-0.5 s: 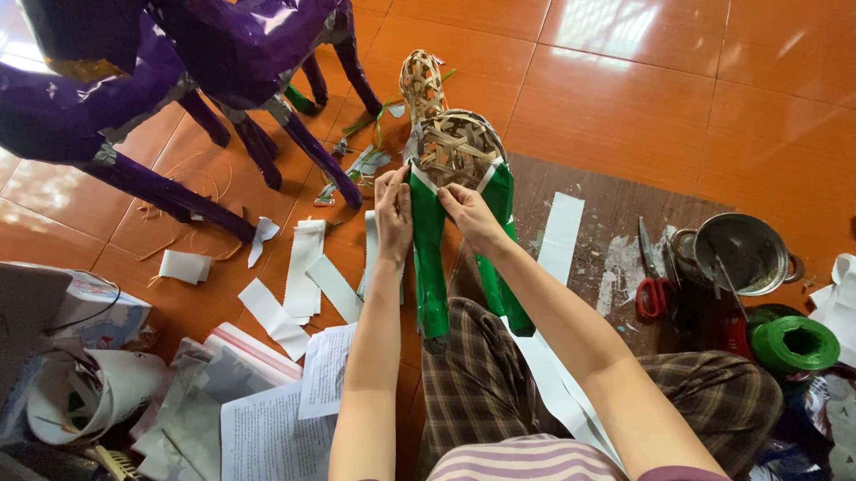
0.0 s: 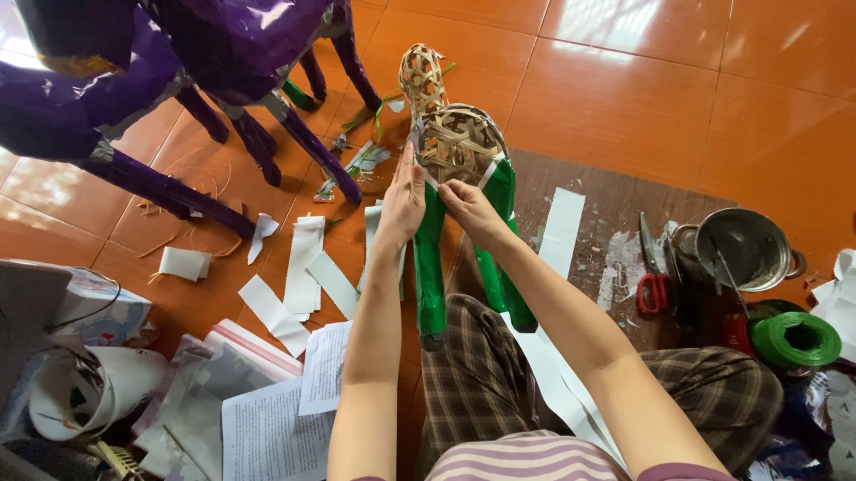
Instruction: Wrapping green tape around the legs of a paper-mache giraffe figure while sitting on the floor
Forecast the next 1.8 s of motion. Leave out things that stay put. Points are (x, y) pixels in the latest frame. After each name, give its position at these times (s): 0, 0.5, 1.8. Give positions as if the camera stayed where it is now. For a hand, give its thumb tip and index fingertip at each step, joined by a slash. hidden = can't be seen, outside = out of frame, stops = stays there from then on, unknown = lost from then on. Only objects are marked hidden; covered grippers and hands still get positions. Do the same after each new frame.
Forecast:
woven bamboo giraffe figure with green legs: (459, 168) (453, 166) (408, 182)
left hand: (418, 164)/(412, 141) (378, 169)/(386, 138) (438, 376)/(436, 375)
right hand: (440, 185)/(435, 198) (437, 185)/(430, 200) (651, 295)/(652, 298)

